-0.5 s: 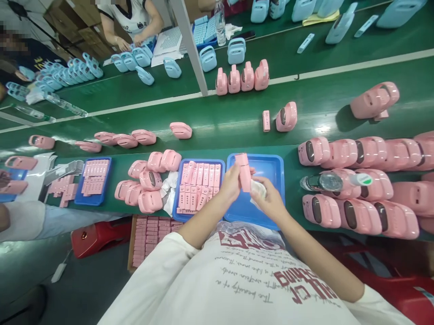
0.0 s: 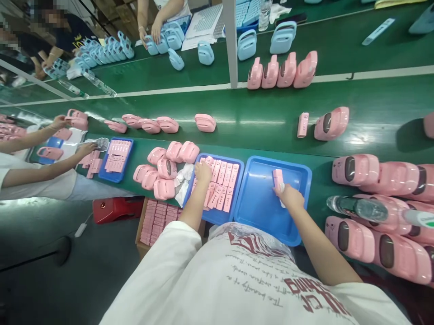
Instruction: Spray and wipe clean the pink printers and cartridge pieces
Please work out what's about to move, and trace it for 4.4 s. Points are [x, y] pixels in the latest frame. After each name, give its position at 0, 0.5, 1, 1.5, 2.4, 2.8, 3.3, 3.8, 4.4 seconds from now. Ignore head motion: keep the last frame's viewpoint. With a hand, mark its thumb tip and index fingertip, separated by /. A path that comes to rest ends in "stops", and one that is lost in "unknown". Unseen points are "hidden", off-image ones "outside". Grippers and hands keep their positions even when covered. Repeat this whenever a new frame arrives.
white wiping cloth: [281, 195] [297, 187] [318, 196] [312, 194] [315, 196] [340, 201] [311, 191] [331, 226] [341, 200]
pink cartridge piece: hidden [237, 176] hidden hidden [284, 191] [285, 206] [288, 203] [284, 204] [293, 202]
left hand: [214, 166]/[210, 161] [241, 179]/[241, 176] [244, 153]/[239, 152] [239, 157]/[238, 153] [280, 189]/[279, 181] [277, 181]/[289, 198] [275, 175]/[295, 189] [275, 170]/[293, 194] [282, 170]/[302, 194]
right hand: [274, 189]/[281, 191] [298, 177]/[298, 188] [329, 193]/[318, 195] [322, 190]/[312, 195] [334, 189]/[322, 183] [374, 203]/[347, 191] [303, 218]/[291, 186] [378, 243]/[318, 207] [363, 206]/[348, 194]

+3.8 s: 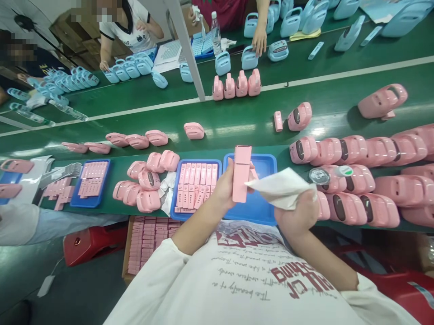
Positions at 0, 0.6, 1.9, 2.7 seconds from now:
white wiping cloth: [283, 188] [284, 166] [278, 184] [292, 214]
pink cartridge piece: [241, 173] [249, 174] [248, 172] [256, 169]
left hand: [235, 153]/[252, 169] [241, 153]/[260, 169] [242, 162]/[249, 166] [235, 171]/[229, 166]
right hand: [308, 188]/[274, 177] [296, 166]/[288, 161] [283, 175]/[278, 179] [294, 206]/[291, 210]

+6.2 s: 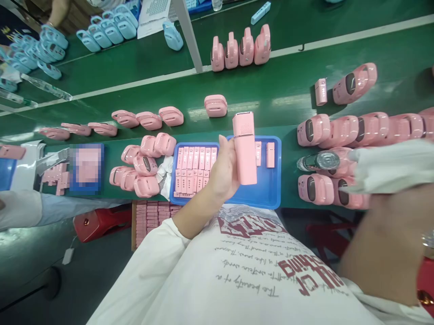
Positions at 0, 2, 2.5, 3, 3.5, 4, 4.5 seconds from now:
white wiping cloth: hidden hidden hidden hidden [228, 154] [274, 154] [269, 133]
pink cartridge piece: [245, 148] hidden [140, 160] [220, 135] [216, 133] [213, 133] [232, 139]
clear spray bottle: [325, 162] hidden hidden hidden [327, 153] stops
left hand: [218, 129]/[251, 129] [158, 156]/[156, 160] [126, 144]/[141, 150] [201, 115]/[220, 120] [207, 119]/[226, 126] [184, 113]/[215, 112] [213, 117]/[240, 119]

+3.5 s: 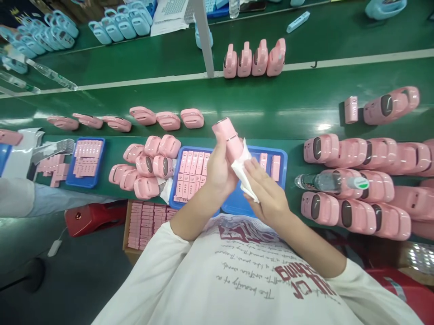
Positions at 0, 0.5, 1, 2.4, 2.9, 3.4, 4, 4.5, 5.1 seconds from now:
white wiping cloth: [244, 170] [287, 172] [290, 154] [308, 166] [269, 183] [272, 136] [274, 100] [276, 101] [277, 105]
pink cartridge piece: [231, 144] hidden [257, 162] [294, 154] [266, 144] [269, 123] [252, 89] [263, 100] [263, 100]
pink printer with handle: [321, 148] [321, 148] [321, 148] [321, 148] [321, 148] [319, 144] [269, 96] [267, 96] [271, 98]
pink printer with handle: [192, 118] [192, 118] [192, 118] [192, 118] [192, 118] [192, 118] [192, 118] [210, 121] [206, 136]
left hand: [223, 129]/[242, 139] [201, 123]/[234, 125] [230, 129]/[257, 133] [263, 144]/[275, 156] [254, 150]/[252, 152] [266, 130]/[265, 130] [257, 108]/[253, 103] [211, 117]/[207, 117] [196, 132]/[201, 125]
right hand: [244, 186]/[242, 159] [314, 158]/[296, 156] [285, 170]/[275, 151] [326, 169]/[313, 159] [270, 178]/[266, 179] [317, 135]/[323, 137] [268, 94]/[272, 95] [268, 97]/[271, 97] [272, 99]/[278, 101]

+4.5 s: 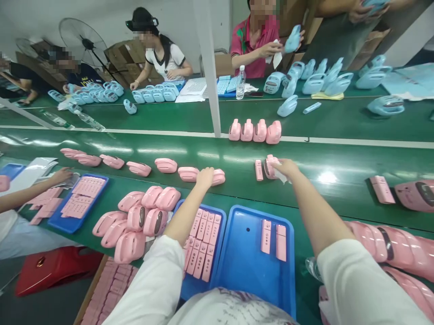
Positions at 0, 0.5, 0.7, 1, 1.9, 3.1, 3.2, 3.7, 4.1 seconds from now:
white wiping cloth: [279, 171] [280, 175] [287, 174] [242, 194] [268, 234] [367, 294] [358, 313] outside outside
pink printer with handle: [271, 167] [274, 171] [275, 175] [371, 322] stops
pink printer with handle: [215, 177] [208, 201] [205, 219] [208, 260] [229, 280] outside [236, 324] [243, 291] [251, 294]
left hand: [216, 176]/[213, 175] [199, 199]/[205, 191] [193, 212]/[201, 202] [203, 233]/[203, 213] [234, 315]/[219, 236] outside/[232, 260] outside/[225, 253] [237, 319]/[213, 238] [239, 319]/[226, 237]
right hand: [271, 166]/[274, 166] [275, 169]/[281, 171] [274, 161]/[278, 172] [239, 196]/[246, 206] [280, 258]/[239, 225] outside/[329, 239] unknown

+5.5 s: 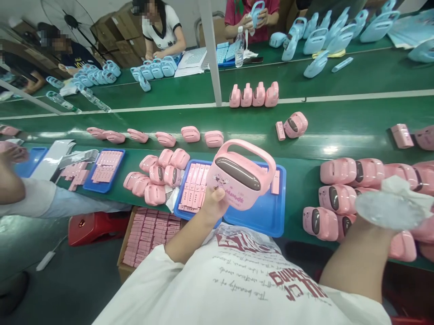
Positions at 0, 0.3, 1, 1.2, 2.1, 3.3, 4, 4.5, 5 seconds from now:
white wiping cloth: hidden hidden [353, 179] [320, 165] [258, 159] [273, 175] [291, 169] [265, 156] [283, 162]
clear spray bottle: hidden hidden [323, 192] [334, 182] stops
pink printer with handle: [241, 176] [242, 176] [248, 176] [248, 171] [240, 165] [251, 170] [245, 164] [246, 170] [262, 170]
left hand: [224, 189]/[226, 164] [225, 187]/[230, 164] [245, 199]/[226, 163] [256, 198]/[226, 162] [255, 186]/[222, 162] [246, 183]/[240, 163] [226, 160]/[244, 164] [246, 165]/[253, 165] [252, 168]/[255, 170]

